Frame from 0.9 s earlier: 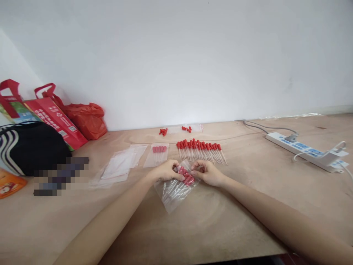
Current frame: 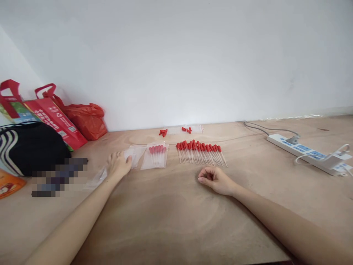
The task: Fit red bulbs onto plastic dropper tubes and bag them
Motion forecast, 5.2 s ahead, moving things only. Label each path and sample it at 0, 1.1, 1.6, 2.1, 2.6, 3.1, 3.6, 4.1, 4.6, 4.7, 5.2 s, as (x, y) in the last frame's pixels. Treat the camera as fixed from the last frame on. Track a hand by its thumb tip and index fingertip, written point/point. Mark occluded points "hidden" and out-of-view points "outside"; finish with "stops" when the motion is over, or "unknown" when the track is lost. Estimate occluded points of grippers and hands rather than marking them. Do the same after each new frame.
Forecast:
clear zip bag: (122, 162) (196, 208) (180, 206) (186, 191) (184, 188) (189, 186) (190, 186) (194, 185) stops
red-bulb dropper: hidden hidden hidden hidden (222, 156) (222, 156) (226, 151) (218, 165) (201, 175) (201, 176) (190, 187)
left hand: (131, 157)/(126, 153) (182, 199)/(196, 211) (168, 184)/(180, 196) (189, 209)/(191, 180) (183, 205)/(190, 178) (179, 197)/(186, 179) (179, 198)/(186, 181) (184, 197)/(189, 180) (185, 197)/(184, 179) (184, 197)/(184, 180) (182, 198)/(187, 180)
right hand: (199, 180)/(201, 181) (199, 190)/(191, 179) (200, 208)/(192, 199) (197, 193)/(195, 172) (201, 206)/(187, 180) (219, 150)/(219, 150) (222, 147)/(223, 147) (220, 157)/(227, 151) (207, 171)/(210, 169) (207, 176)/(210, 171) (203, 178)/(203, 183)

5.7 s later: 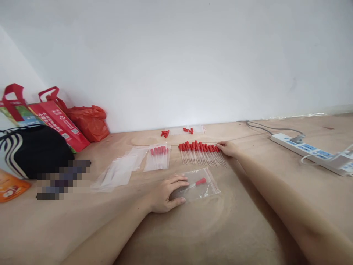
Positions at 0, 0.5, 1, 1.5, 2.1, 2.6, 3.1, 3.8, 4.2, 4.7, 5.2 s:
red-bulb dropper: (222, 153) (230, 160) (211, 174) (199, 185) (196, 187) stops
red-bulb dropper: hidden hidden hidden (221, 155) (222, 153) (229, 155) (218, 169) (194, 184) stops
left hand: (184, 201)/(191, 186) (184, 201)/(191, 186) (184, 200)/(189, 179) (184, 201)/(189, 179) (185, 200)/(181, 193) (184, 201)/(189, 185) (184, 200)/(189, 182) (184, 201)/(187, 188) (183, 201)/(181, 191) stops
right hand: (218, 147)/(217, 147) (236, 147)/(237, 151) (218, 162)/(221, 166) (207, 180)/(210, 178) (218, 148)/(218, 149) (226, 143)/(226, 146) (225, 159)/(226, 159) (208, 167)/(209, 170) (213, 149)/(218, 154) (214, 149)/(217, 152) (212, 146)/(217, 149)

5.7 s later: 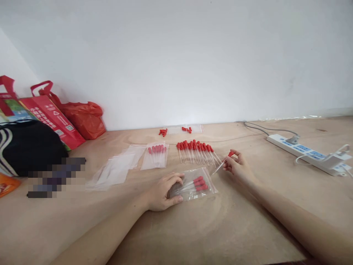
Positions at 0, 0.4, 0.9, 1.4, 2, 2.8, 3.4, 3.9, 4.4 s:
red-bulb dropper: (223, 162) (206, 171) (192, 177) (191, 180) stops
red-bulb dropper: hidden hidden hidden (214, 154) (214, 150) (214, 166) (204, 172) (192, 178) (190, 177)
left hand: (180, 200)/(183, 189) (181, 199)/(185, 178) stops
right hand: (225, 156)/(230, 151) (213, 163)/(216, 162) (201, 172)/(199, 175) (209, 155)/(211, 157) (212, 139)/(215, 145) (221, 158)/(223, 156) (212, 165)/(214, 164) (201, 172)/(204, 173) (200, 171)/(199, 174)

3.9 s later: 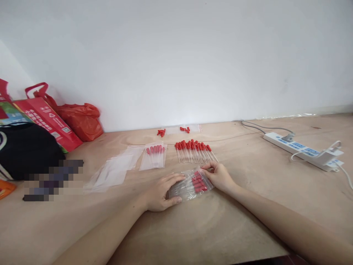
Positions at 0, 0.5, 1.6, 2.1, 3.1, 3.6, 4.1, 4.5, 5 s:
clear zip bag: (191, 185) (191, 184) (162, 168) (148, 158) (144, 160) stops
clear zip bag: hidden hidden hidden (128, 158) (178, 174) (193, 183) (190, 183) (192, 183) (195, 183)
left hand: (180, 200)/(186, 179) (180, 200)/(186, 179) (168, 159)/(164, 153) (143, 150)/(135, 144) (169, 179)/(174, 166) (186, 192)/(188, 177) (186, 192)/(188, 177) (182, 191)/(186, 176) (182, 192)/(186, 177)
right hand: (200, 171)/(202, 172) (198, 171)/(198, 174) (196, 174)/(196, 172) (198, 174)/(197, 172) (201, 173)/(200, 175) (210, 178)/(207, 180) (207, 195)/(198, 193) (208, 192)/(200, 191) (210, 148)/(213, 146)

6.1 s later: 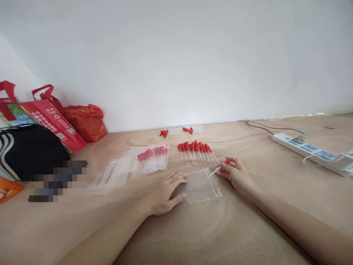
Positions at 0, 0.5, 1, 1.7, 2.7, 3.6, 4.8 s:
red-bulb dropper: (220, 168) (201, 185) (197, 191) stops
red-bulb dropper: hidden hidden (213, 155) (212, 152) (225, 168) (197, 184) (195, 187)
red-bulb dropper: hidden hidden hidden hidden hidden (213, 156) (227, 162)
left hand: (185, 197)/(189, 184) (186, 204)/(191, 183) stops
right hand: (221, 163)/(227, 160) (210, 183)/(210, 180) (215, 157)/(219, 161) (207, 140)/(209, 144) (232, 154)/(233, 158) (205, 180)/(204, 182) (230, 149)/(230, 149)

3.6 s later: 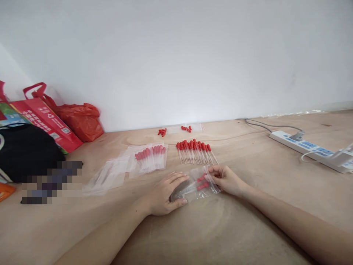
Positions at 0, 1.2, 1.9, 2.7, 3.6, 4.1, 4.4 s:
red-bulb dropper: (212, 154) (226, 160) (217, 165) (198, 182) (193, 183) stops
red-bulb dropper: hidden hidden hidden (208, 153) (209, 152) (221, 160) (222, 164)
right hand: (204, 179)/(203, 181) (228, 147)/(229, 147) (226, 157)/(228, 158) (207, 176)/(207, 173) (204, 145)/(204, 147) (226, 147)/(225, 149) (216, 151)/(215, 152)

